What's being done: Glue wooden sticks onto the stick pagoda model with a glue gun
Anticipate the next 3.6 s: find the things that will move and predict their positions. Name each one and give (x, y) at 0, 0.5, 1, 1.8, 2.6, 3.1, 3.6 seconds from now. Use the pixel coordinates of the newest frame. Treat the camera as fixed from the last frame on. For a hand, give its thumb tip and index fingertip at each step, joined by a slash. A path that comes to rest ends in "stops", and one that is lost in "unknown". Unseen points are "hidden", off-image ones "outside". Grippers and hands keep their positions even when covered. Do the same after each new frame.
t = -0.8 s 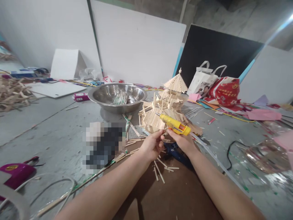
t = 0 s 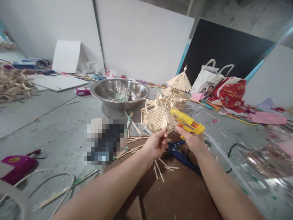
yellow hot glue gun: (187, 121) (184, 122) (187, 123) (183, 132) (182, 132) (184, 130) (185, 130)
right hand: (177, 127)/(175, 124) (175, 129)/(175, 126) (180, 128)/(181, 127) (179, 139)/(186, 137) (178, 139)/(188, 138) (178, 136)/(186, 135) (179, 135)/(187, 135)

